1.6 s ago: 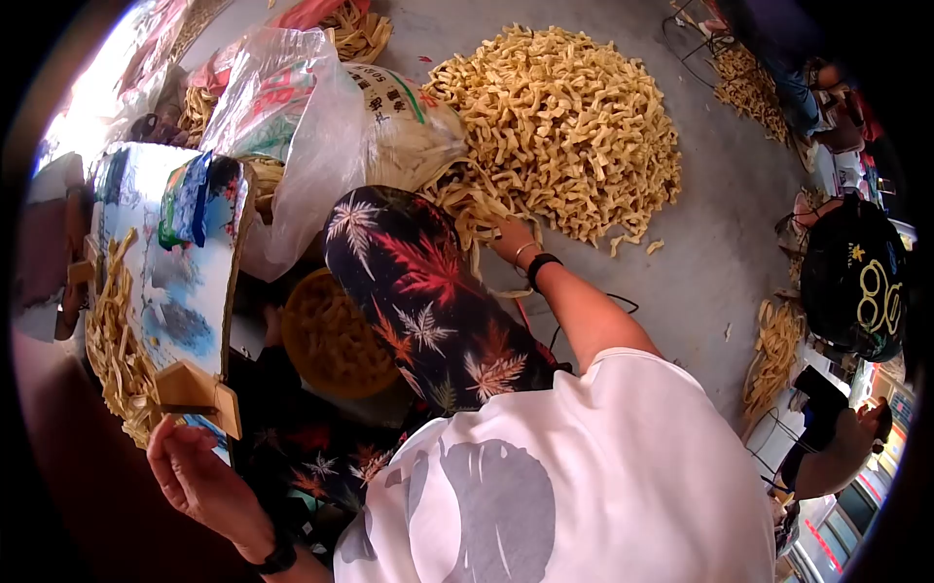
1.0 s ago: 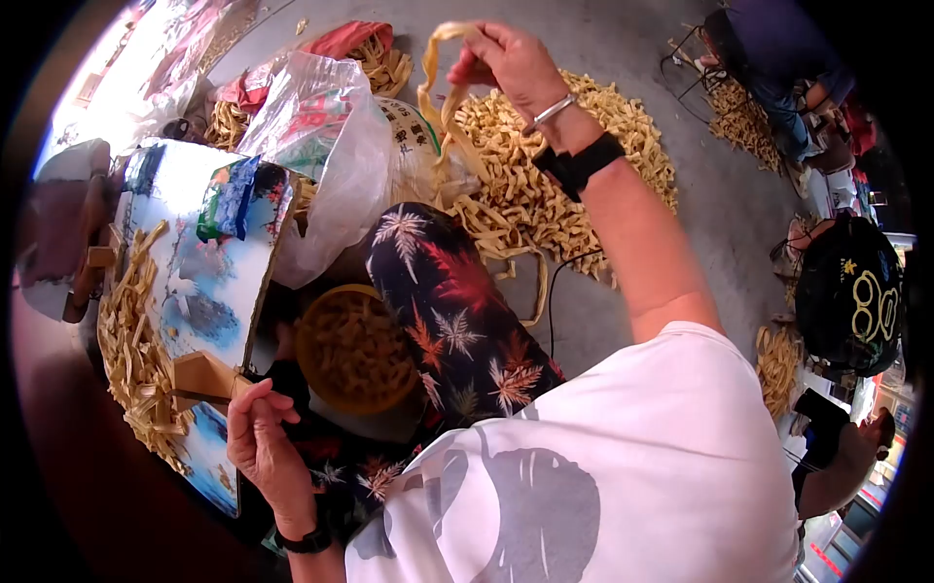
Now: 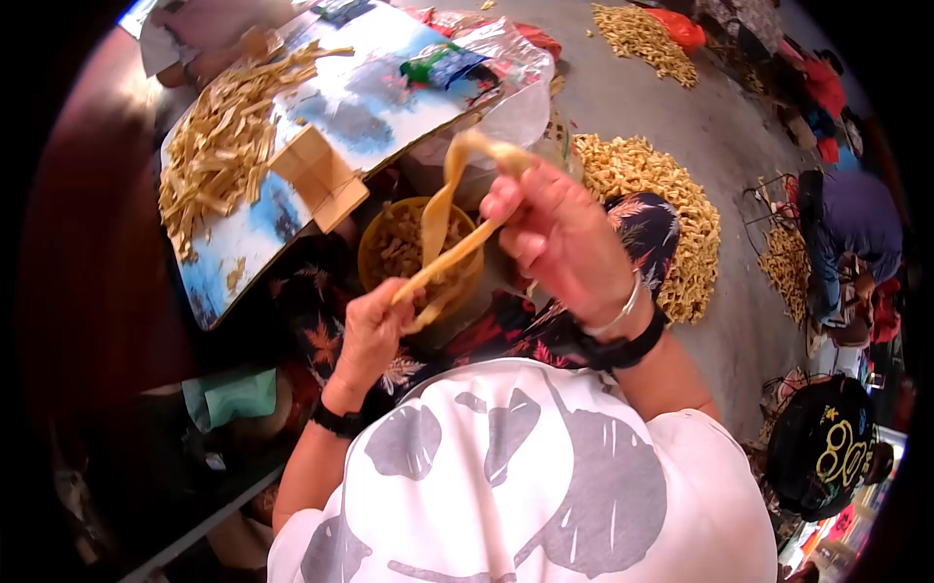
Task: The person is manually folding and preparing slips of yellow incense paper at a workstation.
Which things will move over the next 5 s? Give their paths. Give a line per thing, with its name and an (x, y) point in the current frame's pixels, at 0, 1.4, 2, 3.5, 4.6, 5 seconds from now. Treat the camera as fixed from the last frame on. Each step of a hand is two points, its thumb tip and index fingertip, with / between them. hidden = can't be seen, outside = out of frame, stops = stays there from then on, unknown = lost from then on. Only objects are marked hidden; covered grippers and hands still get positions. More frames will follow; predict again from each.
long pale yellow strip: (464, 240) (431, 275) (407, 304) (399, 292) (381, 279) (387, 281)
left hand: (408, 295)/(420, 296) (380, 289)/(386, 287) (419, 297)/(423, 299) (389, 295)/(391, 282) (376, 295)/(384, 272) (396, 291)/(398, 276)
right hand: (533, 168)/(501, 164) (440, 253)/(433, 257) (417, 289)/(413, 280) (401, 288)/(401, 289) (403, 283)/(404, 289) (382, 288)/(378, 266)

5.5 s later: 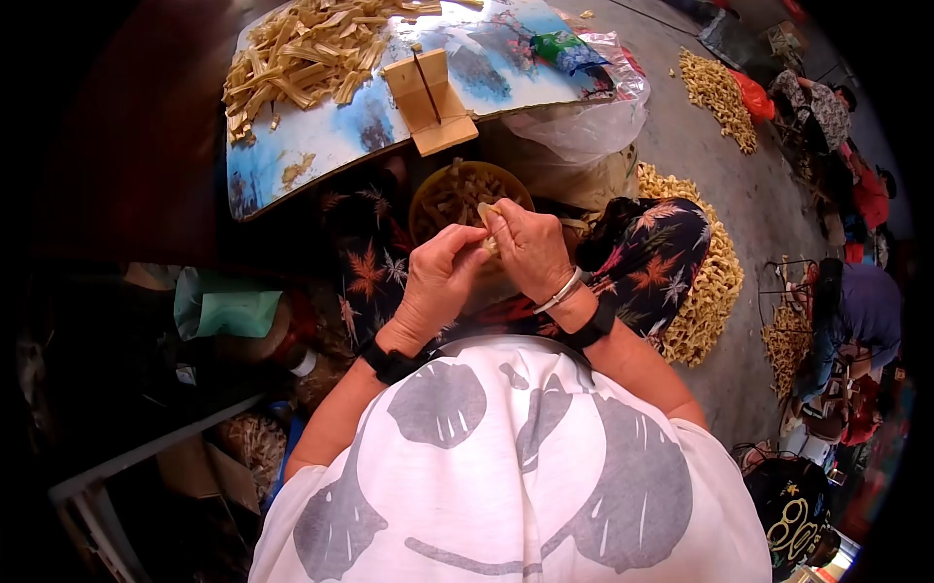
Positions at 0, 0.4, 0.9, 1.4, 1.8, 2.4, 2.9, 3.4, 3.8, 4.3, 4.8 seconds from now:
long pale yellow strip: (487, 233) (493, 223) (491, 228) (469, 209) (454, 174) (460, 162) (422, 81) (386, 172) (436, 212) (491, 222) (481, 251)
left hand: (485, 246)/(484, 241) (479, 243)/(480, 251) (473, 247)/(481, 258) (452, 214)/(461, 229) (450, 182)/(454, 171) (446, 184)/(448, 176) (403, 84)/(406, 92) (373, 105)/(385, 106) (439, 184)/(452, 187) (455, 220)/(469, 246) (485, 243)/(491, 237)
right hand: (489, 213)/(496, 218) (473, 242)/(479, 236) (485, 230)/(489, 229) (482, 187)/(479, 196) (460, 189)/(474, 184) (481, 130)/(479, 147) (445, 75)/(453, 75) (499, 108)/(490, 110) (495, 188)/(503, 163) (485, 207)/(494, 211) (499, 253)/(500, 240)

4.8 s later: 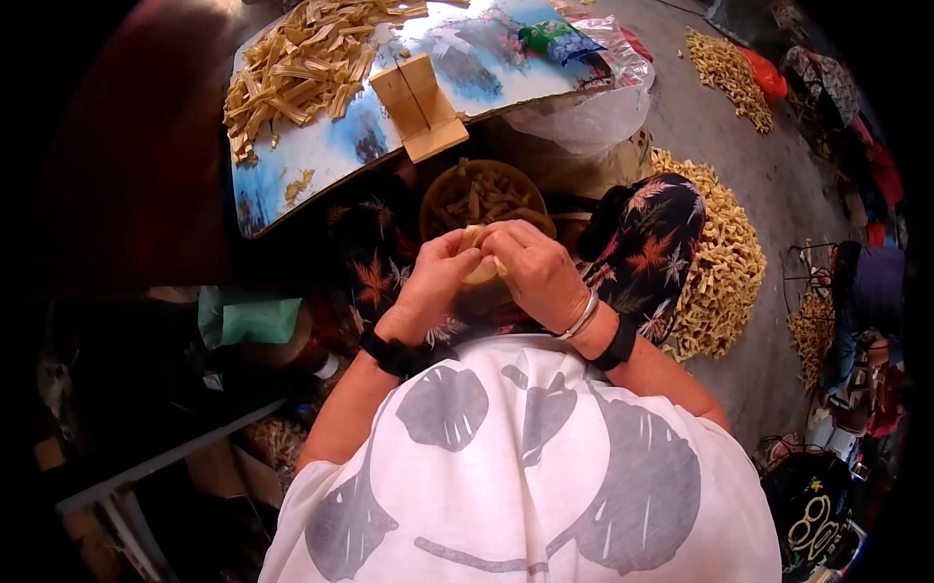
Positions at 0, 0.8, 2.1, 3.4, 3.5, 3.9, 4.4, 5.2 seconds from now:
long pale yellow strip: (479, 255) (460, 247) (433, 220) (481, 220) (483, 217) (480, 233) (482, 215) (412, 94)
left hand: (484, 246)/(492, 239) (448, 248)/(453, 221) (446, 232)/(447, 211) (469, 247)/(473, 257) (469, 241)/(476, 254) (465, 244)/(476, 259) (465, 228)/(478, 244) (388, 110)/(385, 114)
right hand: (494, 257)/(493, 244) (464, 234)/(458, 235) (464, 243)/(468, 230) (466, 235)/(468, 219) (469, 228)/(473, 216) (483, 204)/(491, 204) (456, 219)/(469, 220) (439, 72)/(450, 78)

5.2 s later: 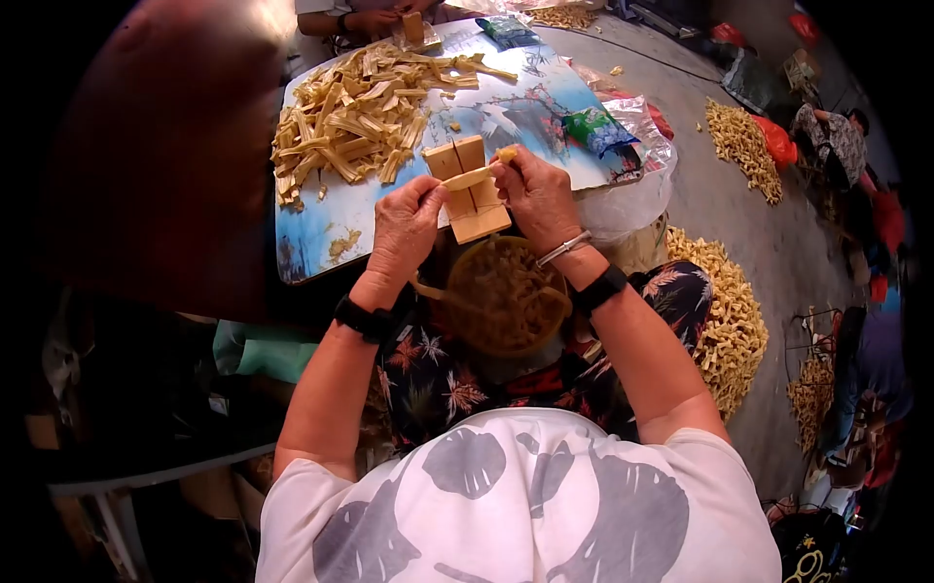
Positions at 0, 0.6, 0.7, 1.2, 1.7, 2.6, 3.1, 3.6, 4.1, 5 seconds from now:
long pale yellow strip: (467, 179) (446, 284) (437, 281) (486, 274) (517, 311) (499, 288) (518, 325) (513, 310) (510, 313) (499, 298)
left hand: (443, 191)/(439, 193) (438, 173)/(444, 183) (424, 181)/(441, 181) (485, 278)/(491, 272) (499, 311)/(505, 330) (482, 299)/(484, 289) (485, 331)/(498, 316) (499, 313)/(508, 285) (497, 309)/(499, 298) (507, 312)/(507, 295)
right hand: (495, 163)/(503, 169) (490, 169)/(494, 168) (505, 181)/(500, 184) (540, 304)/(547, 304) (535, 297)/(531, 291) (517, 343)/(520, 340) (527, 318)/(527, 317) (519, 309)/(515, 306) (523, 306)/(508, 306) (517, 322)/(527, 308)

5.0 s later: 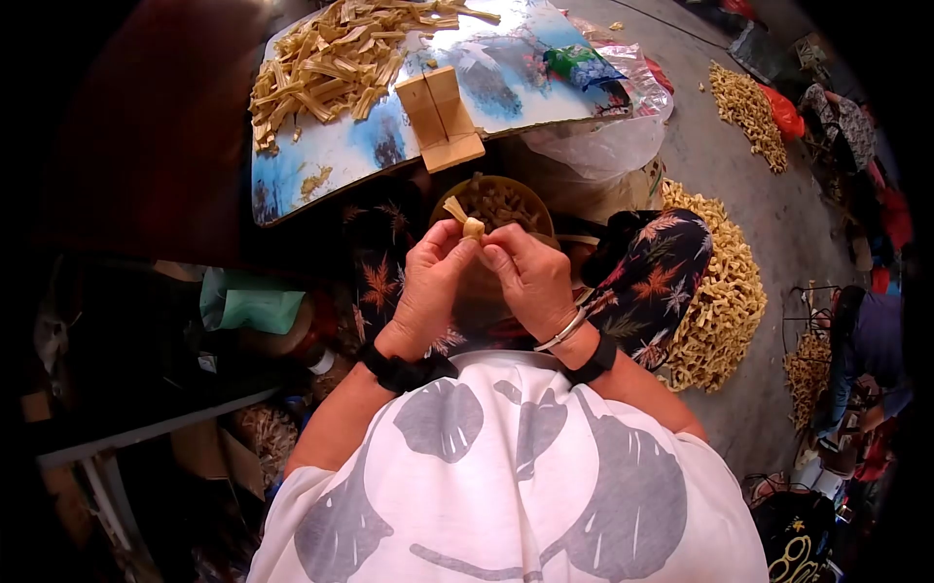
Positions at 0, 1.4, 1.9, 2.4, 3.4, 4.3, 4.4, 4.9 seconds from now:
long pale yellow strip: (468, 224) (470, 295) (474, 186) (414, 178) (442, 231) (498, 258) (503, 266) (493, 253)
left hand: (476, 239)/(478, 223) (484, 237)/(481, 233) (458, 193)/(455, 191) (417, 99)/(418, 104) (439, 207)/(442, 195) (481, 262)/(490, 252) (481, 271)/(493, 257) (480, 260)/(490, 237)
right hand: (487, 249)/(498, 235) (475, 260)/(470, 256) (483, 170)/(480, 175) (451, 98)/(458, 90) (492, 243)/(502, 220) (510, 259)/(510, 253) (516, 250)/(514, 244) (492, 256)/(492, 254)

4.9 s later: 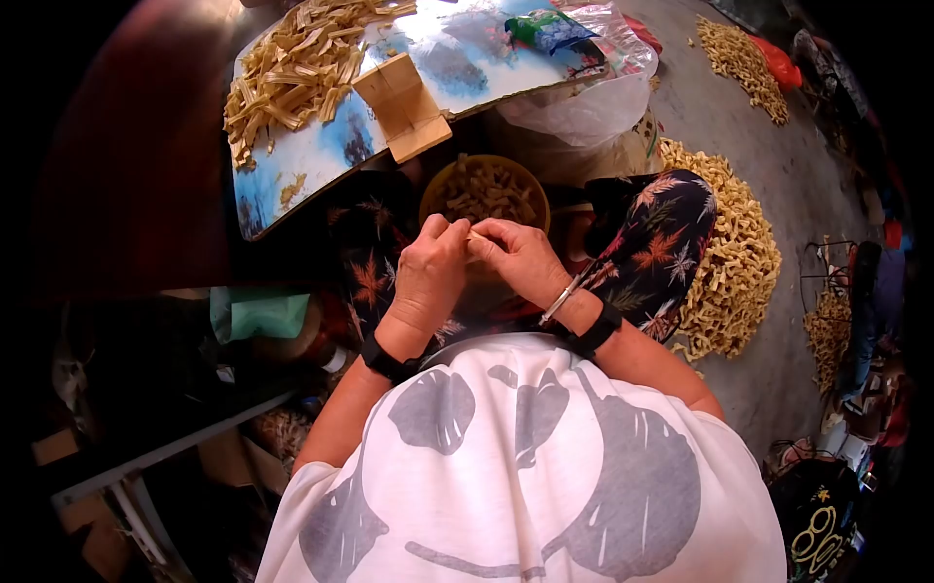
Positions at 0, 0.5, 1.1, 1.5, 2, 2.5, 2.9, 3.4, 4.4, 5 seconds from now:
long pale yellow strip: (473, 238) (469, 238) (451, 214) (467, 218) (455, 239) (452, 227) (389, 112) (387, 161) (465, 231) (468, 248)
left hand: (460, 246)/(467, 221) (447, 236)/(444, 226) (439, 228)/(450, 215) (463, 242)/(465, 226) (437, 248)/(444, 239) (442, 238)/(450, 256) (369, 123)/(367, 126) (362, 106)/(371, 111) (451, 235)/(465, 238) (449, 245)/(463, 225)
right hand: (472, 241)/(473, 238) (479, 226)/(473, 237) (474, 232)/(477, 223) (466, 211)/(452, 214) (463, 217)/(466, 211) (455, 202)/(460, 203) (409, 88)/(413, 96) (421, 82)/(425, 80) (447, 271)/(447, 269) (468, 231)/(470, 235)

